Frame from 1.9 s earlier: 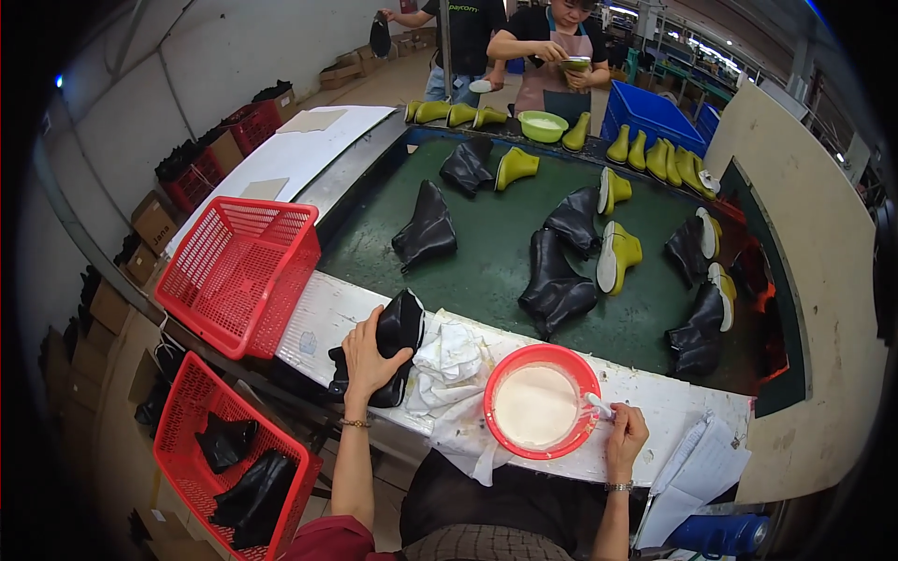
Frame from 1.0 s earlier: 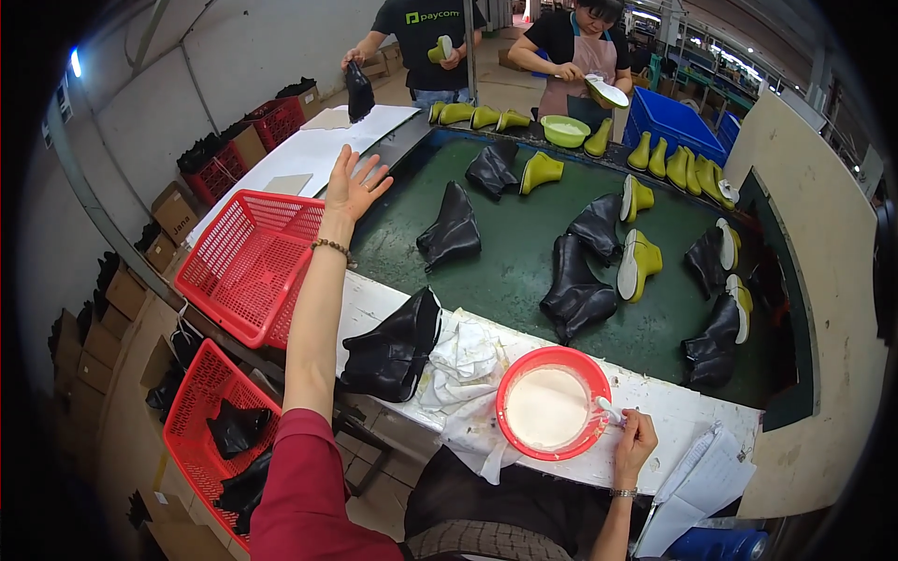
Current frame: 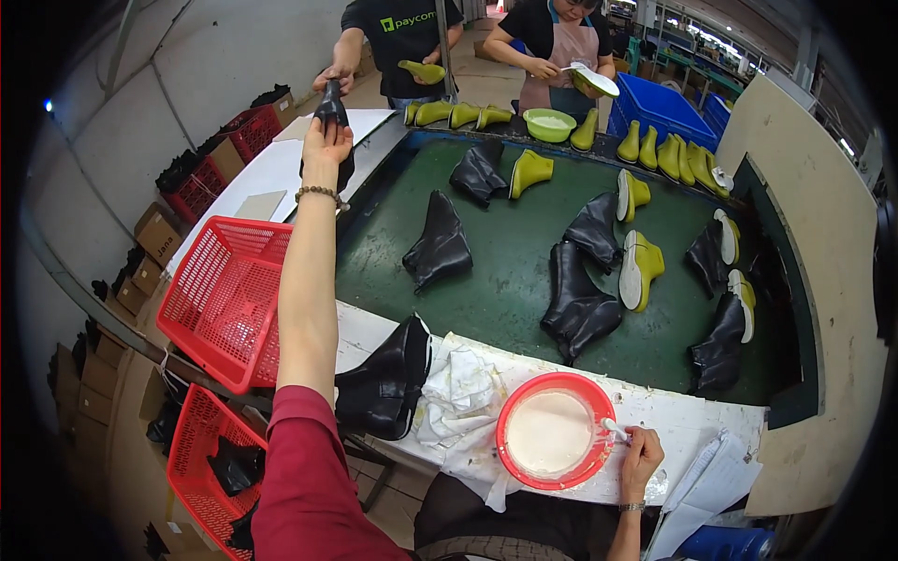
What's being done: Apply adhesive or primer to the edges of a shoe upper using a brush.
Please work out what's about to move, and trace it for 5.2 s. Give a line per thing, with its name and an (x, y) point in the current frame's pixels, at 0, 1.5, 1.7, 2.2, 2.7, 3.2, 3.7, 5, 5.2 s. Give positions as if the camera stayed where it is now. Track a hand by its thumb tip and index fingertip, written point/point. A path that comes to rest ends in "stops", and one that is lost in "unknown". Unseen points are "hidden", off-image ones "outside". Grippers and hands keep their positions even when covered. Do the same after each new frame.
black leather boot upper: (331, 123) (738, 432) (728, 449) (724, 501) (710, 518) (710, 523) (710, 512) (704, 519) (702, 520)
purple and white toothbrush: (619, 432) (640, 452) (648, 450) stops
left hand: (310, 117)/(327, 115) (649, 414)/(686, 406) (662, 460)/(681, 450) (657, 534)/(682, 504) (669, 518)/(690, 486) (670, 490)/(673, 487) (661, 524)/(690, 487) (666, 517)/(681, 497) (665, 516)/(677, 496)
right hand: (639, 431)/(629, 434) (652, 440)/(656, 430) (700, 504)/(710, 449) (708, 529)/(736, 514) (713, 533)/(722, 520) (690, 547)/(713, 522) (675, 530)/(697, 513) (665, 534)/(722, 496) (658, 531)/(689, 507)

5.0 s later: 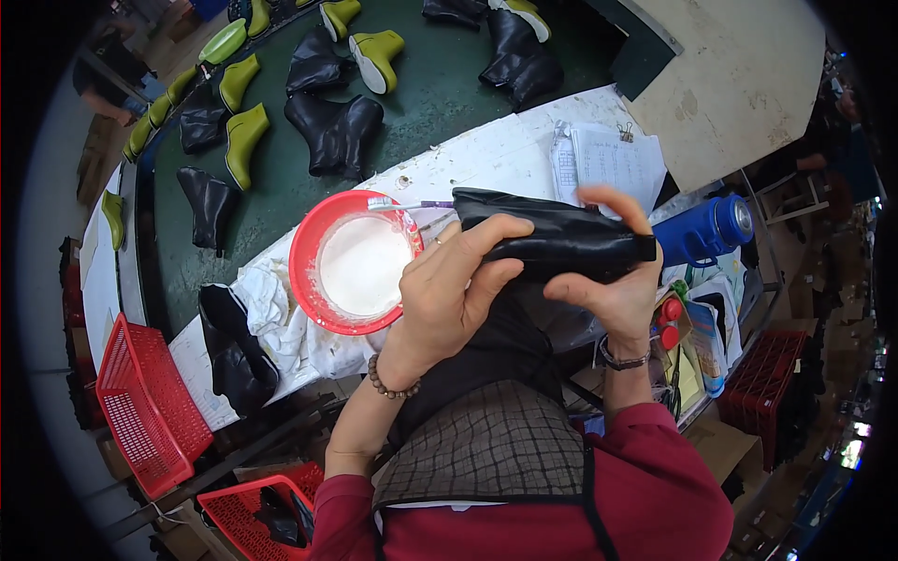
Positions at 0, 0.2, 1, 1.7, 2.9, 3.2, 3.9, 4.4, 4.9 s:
black leather boot upper: (550, 236) (537, 241) (554, 228) (563, 262) (585, 212) (565, 199) (565, 240) (557, 244) (569, 257)
left hand: (521, 263)/(512, 225) (514, 263)/(503, 229) (524, 262)/(520, 225) (501, 275)/(546, 293) (547, 228)/(577, 216) (539, 227)/(569, 210) (585, 285)/(588, 266) (583, 278)/(568, 274) (565, 278)/(558, 253)
right hand: (543, 284)/(584, 186) (533, 285)/(545, 229) (554, 277)/(581, 207) (558, 336)/(579, 290) (609, 133)/(611, 111) (629, 113)/(606, 104) (591, 277)/(598, 235) (583, 257)/(594, 239) (588, 293)/(591, 255)

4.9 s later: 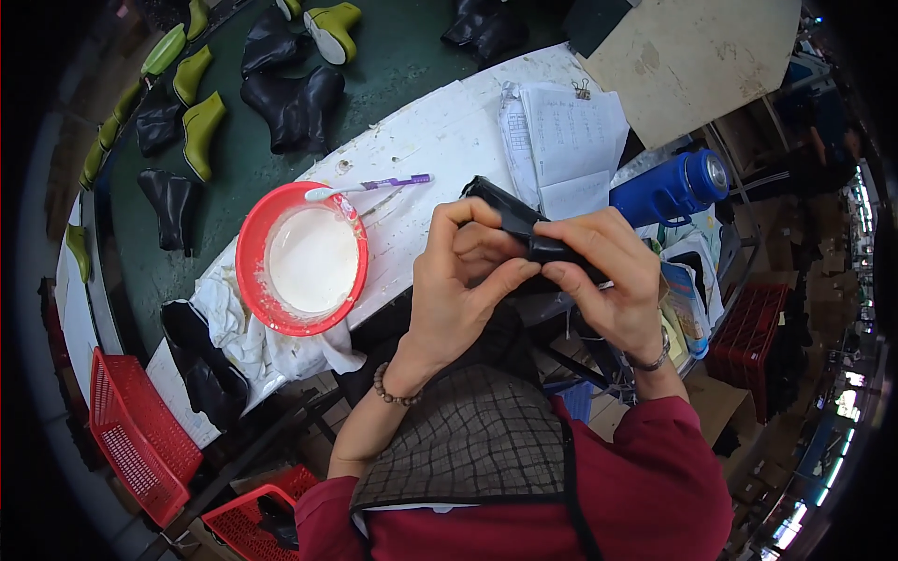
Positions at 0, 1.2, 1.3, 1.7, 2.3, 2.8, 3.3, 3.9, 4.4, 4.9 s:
black leather boot upper: (526, 231) (484, 243) (480, 245) (468, 244) (471, 240) (459, 246) (516, 249) (532, 229) (539, 123) (522, 104)
left hand: (523, 256)/(513, 227) (487, 289)/(485, 242) (483, 285)/(482, 248) (438, 251)/(458, 256) (461, 256)/(474, 249) (459, 259)/(486, 275) (467, 312)/(463, 272) (467, 299)/(483, 250) (483, 240)/(519, 193) (495, 226)/(516, 167)
right hand: (551, 271)/(550, 229) (520, 304)/(529, 261) (518, 300)/(520, 261) (482, 296)/(480, 269) (491, 289)/(510, 263) (475, 300)/(508, 289) (662, 192)/(620, 142) (544, 66)/(530, 78) (506, 66)/(488, 57) (489, 58)/(472, 61)

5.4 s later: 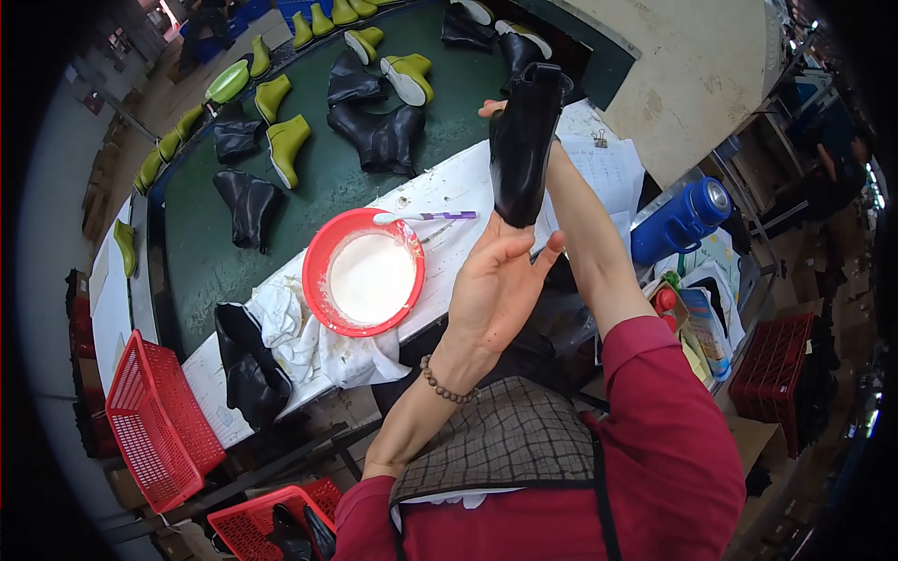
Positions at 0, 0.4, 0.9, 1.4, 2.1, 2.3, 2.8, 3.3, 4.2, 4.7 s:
black leather boot upper: (526, 143) (524, 131) (522, 160) (510, 221) (516, 245) (511, 248) (504, 227) (519, 224) (521, 234) (520, 233)
left hand: (526, 234)/(525, 182) (537, 234)/(529, 165) (484, 201)/(504, 178) (513, 236)/(521, 229) (510, 264)/(490, 232) (528, 285)/(524, 255) (497, 250)/(508, 245) (504, 254)/(507, 243) (507, 271)/(509, 263) (504, 281)/(507, 275)
right hand: (503, 90)/(488, 100) (491, 112)/(481, 114) (664, 116)/(660, 99) (527, 239)/(533, 216) (552, 271)/(541, 251) (556, 289)/(547, 274) (538, 259)/(525, 235) (518, 261)/(523, 250) (519, 272)/(523, 268) (521, 280)/(525, 275)

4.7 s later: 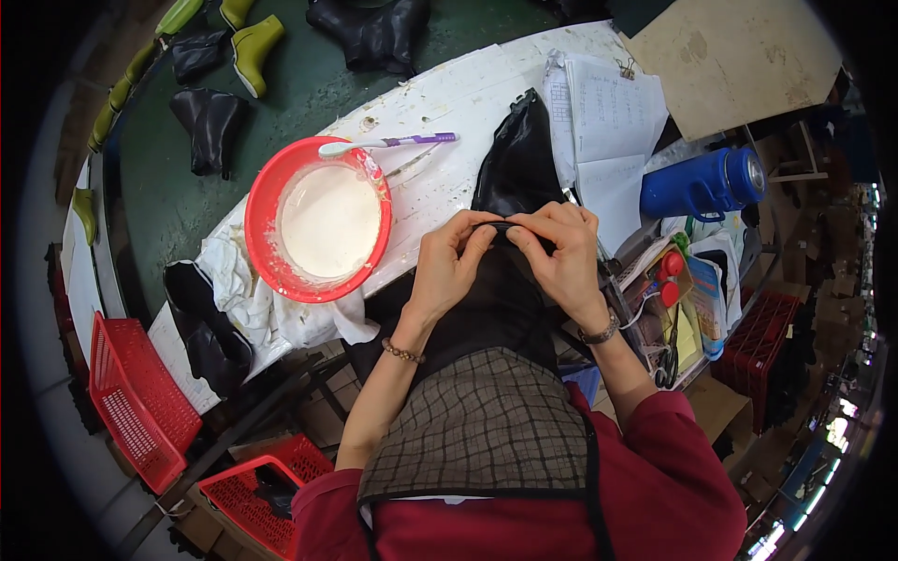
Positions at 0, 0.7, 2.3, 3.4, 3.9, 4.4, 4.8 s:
black leather boot upper: (516, 171) (515, 158) (538, 34) (507, 36) (541, 98) (507, 161) (484, 157)
left hand: (491, 229)/(496, 220) (484, 212)/(487, 199) (469, 101)/(545, 85) (461, 112)/(516, 63) (468, 114)/(539, 90) (539, 195)/(546, 203) (512, 215)/(517, 206)
right hand: (513, 232)/(518, 226) (504, 218)/(517, 218) (500, 10)/(472, 9) (465, 3)/outside (568, 155)/(548, 87) (543, 189)/(541, 166) (532, 214)/(519, 186)

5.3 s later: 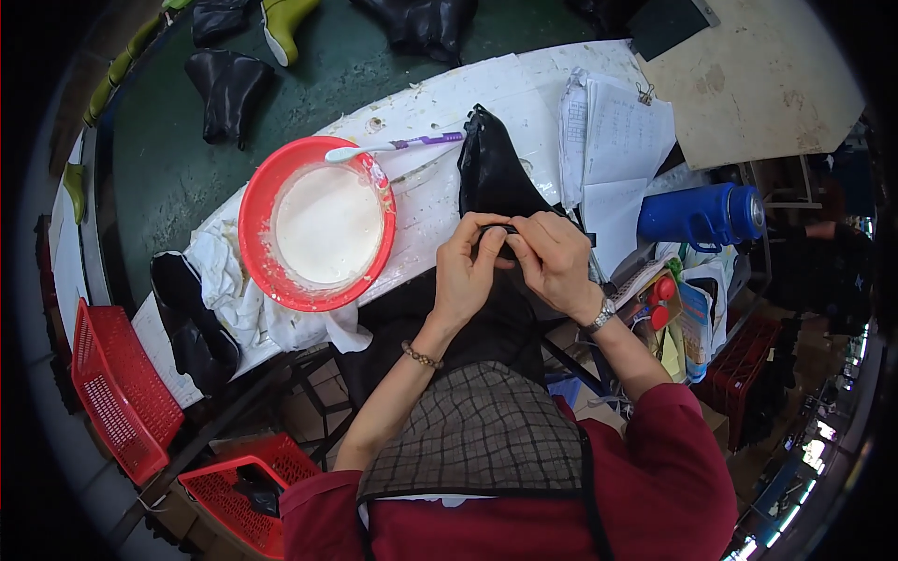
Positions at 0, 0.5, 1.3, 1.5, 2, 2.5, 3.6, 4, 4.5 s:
black leather boot upper: (494, 180) (505, 180) (581, 204) (581, 243) (573, 200) (531, 120) (522, 124) stops
yellow paper notes: (681, 363) (681, 363) (681, 363) (681, 363) (681, 363) (674, 345) (654, 341) (664, 339) (678, 367)
left hand: (500, 229)/(507, 221) (502, 221)/(505, 227) (502, 240)/(491, 174) (540, 303)/(521, 210) (516, 210)/(512, 149) (510, 153)/(490, 103) (451, 173)/(448, 138) stops
right hand: (512, 237)/(518, 225) (516, 239)/(516, 236) (637, 244)/(590, 218) (618, 212)/(595, 192) (635, 204)/(635, 189) (679, 336)/(684, 335) (661, 347)/(667, 341) (672, 330)/(677, 326) (651, 310)/(662, 305)

